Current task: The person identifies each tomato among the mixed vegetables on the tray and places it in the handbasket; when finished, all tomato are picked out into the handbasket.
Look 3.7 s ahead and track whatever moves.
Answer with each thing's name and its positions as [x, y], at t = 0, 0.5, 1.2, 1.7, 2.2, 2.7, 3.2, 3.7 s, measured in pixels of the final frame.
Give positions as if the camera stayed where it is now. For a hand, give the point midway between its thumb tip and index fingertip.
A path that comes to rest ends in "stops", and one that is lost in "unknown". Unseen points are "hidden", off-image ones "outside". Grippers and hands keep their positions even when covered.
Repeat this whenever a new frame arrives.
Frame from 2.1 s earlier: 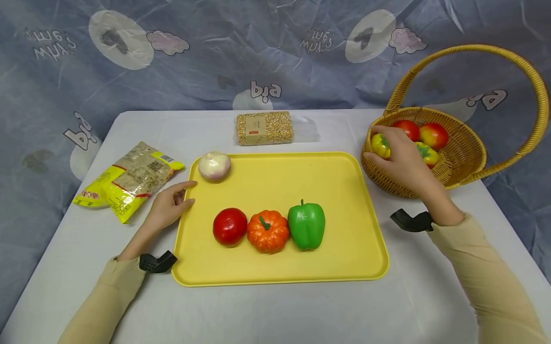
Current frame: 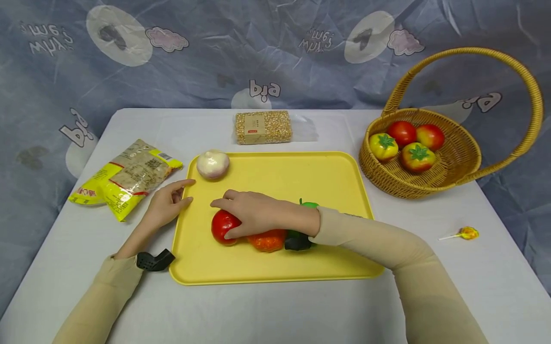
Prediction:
red tomato with yellow-green top: [227, 226] [226, 229] [231, 205] [276, 184] [332, 165] [385, 157] [406, 162] [403, 164]
right hand: [224, 222] [226, 234] [233, 208] [280, 185] [338, 166] [392, 158] [410, 161] [407, 162]

